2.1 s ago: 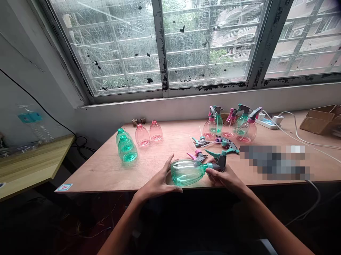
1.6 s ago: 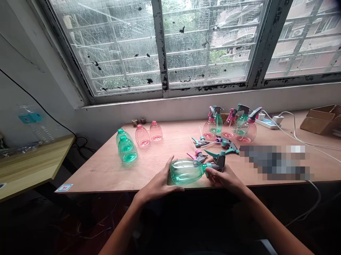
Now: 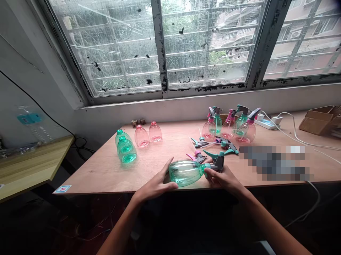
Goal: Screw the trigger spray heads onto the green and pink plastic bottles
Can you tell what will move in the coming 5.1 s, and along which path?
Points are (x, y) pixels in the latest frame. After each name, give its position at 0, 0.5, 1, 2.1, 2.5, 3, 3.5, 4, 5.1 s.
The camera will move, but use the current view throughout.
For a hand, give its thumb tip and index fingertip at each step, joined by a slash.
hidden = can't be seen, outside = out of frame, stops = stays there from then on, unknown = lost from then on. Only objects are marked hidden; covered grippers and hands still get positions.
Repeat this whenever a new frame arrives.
left hand: (179, 186)/(175, 158) (179, 184)/(174, 157) (182, 192)/(173, 155) (178, 182)/(173, 157) (182, 195)/(172, 156) (181, 196)/(172, 155) (179, 190)/(172, 155) (177, 183)/(175, 159) (179, 187)/(173, 156)

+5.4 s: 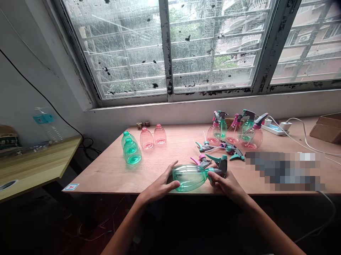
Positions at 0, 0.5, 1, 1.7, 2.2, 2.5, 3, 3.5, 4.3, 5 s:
left hand: (182, 185)/(179, 160) (180, 181)/(178, 160) (182, 186)/(179, 161) (185, 196)/(179, 159) (186, 199)/(178, 159) (181, 185)/(179, 160) (182, 184)/(179, 160) (181, 183)/(178, 160) (183, 189)/(176, 157) (184, 196)/(178, 160)

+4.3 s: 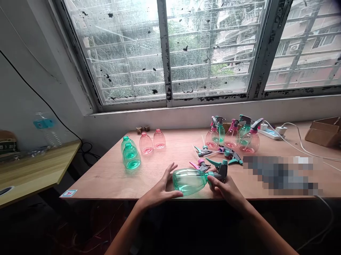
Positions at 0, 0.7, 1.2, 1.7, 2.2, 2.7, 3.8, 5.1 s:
left hand: (183, 194)/(175, 162) (184, 202)/(177, 164) (185, 205)/(176, 164) (183, 198)/(179, 167) (180, 189)/(181, 169) (180, 185)/(182, 169) (184, 193)/(179, 165) (182, 189)/(178, 166)
right hand: (208, 176)/(208, 176) (207, 177)/(209, 176) (207, 176)/(209, 176) (208, 176)/(209, 177) (208, 176)/(209, 177) (208, 175)/(208, 175) (207, 177)/(207, 176) (206, 180)/(201, 174)

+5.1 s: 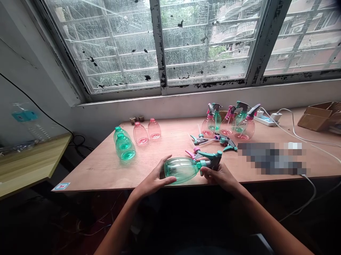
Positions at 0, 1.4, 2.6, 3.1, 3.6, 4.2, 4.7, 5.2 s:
teal and gray trigger spray head: (214, 161) (214, 158) (215, 158) (215, 158) (214, 158) (211, 159) (212, 159) (211, 170)
left hand: (176, 178)/(173, 155) (179, 188)/(169, 152) (179, 184)/(171, 154) (178, 181)/(172, 153) (175, 175)/(174, 156) (177, 178)/(176, 159) (178, 185)/(174, 157) (178, 180)/(173, 157)
right hand: (201, 168)/(196, 163) (202, 164)/(203, 167) (202, 164)/(201, 163) (202, 164)/(202, 163) (200, 165)/(202, 166) (200, 165)/(201, 165) (203, 162)/(202, 172) (200, 169)/(200, 171)

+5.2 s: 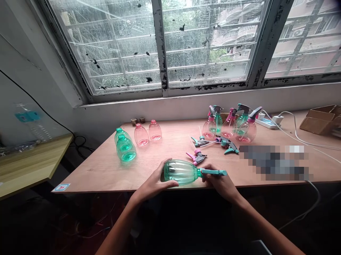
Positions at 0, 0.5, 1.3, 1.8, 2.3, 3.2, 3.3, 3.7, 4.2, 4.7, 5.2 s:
green plastic bottle: (181, 172) (182, 171) (187, 172) (221, 134) (231, 131) (230, 134) stops
teal and gray trigger spray head: (213, 173) (211, 162) (211, 156) (220, 114) (228, 117) (234, 115) stops
green plastic bottle: (126, 149) (126, 149) (126, 149) (126, 149) (126, 149) (126, 149) (126, 149) (140, 149) (179, 156) (180, 155) (182, 155)
teal and gray trigger spray head: (231, 147) (231, 147) (231, 147) (231, 147) (231, 147) (231, 147) (231, 147) (231, 147) (229, 147) (210, 157) (216, 155)
left hand: (179, 183)/(174, 159) (182, 187)/(173, 159) (186, 192)/(180, 162) (187, 195)/(184, 170) (187, 193)/(183, 170) (156, 159)/(139, 141) (143, 150)/(119, 135) (146, 146)/(135, 135) (181, 161)/(176, 142) (184, 163)/(168, 144) (187, 167)/(176, 147)
right hand: (201, 171)/(202, 174) (200, 160)/(205, 172) (206, 169)/(200, 163) (212, 141)/(222, 125) (224, 134)/(234, 122) (205, 162)/(204, 146) (201, 168)/(197, 153) (204, 166)/(196, 160) (210, 158)/(214, 150) (208, 159)/(210, 153) (212, 156)/(209, 149)

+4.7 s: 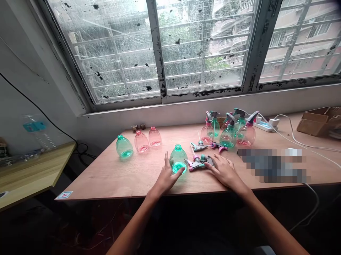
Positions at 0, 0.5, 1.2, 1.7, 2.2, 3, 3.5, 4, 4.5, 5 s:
green plastic bottle: (179, 161) (181, 161) (167, 155) (172, 156) (187, 165) (191, 170) (190, 170) (193, 172) stops
teal and gray trigger spray head: (207, 161) (212, 159) (216, 156) (218, 156) (222, 160) (220, 165) (222, 164) (222, 166) (224, 166) (225, 167)
left hand: (183, 168)/(167, 149) (186, 173)/(175, 152) (169, 165)/(160, 153) (172, 166)/(165, 150) (184, 178)/(180, 155) (188, 184)/(179, 154) (188, 181)/(182, 160) (187, 181)/(183, 161) (188, 187)/(182, 158) (189, 195)/(181, 156)
right hand: (207, 164)/(209, 157) (210, 161)/(208, 154) (217, 157)/(215, 152) (218, 156)/(217, 153) (214, 163)/(215, 159) (210, 172)/(209, 166) (212, 171)/(210, 162) (212, 170)/(213, 170) (213, 171)/(213, 168) (213, 172)/(214, 168)

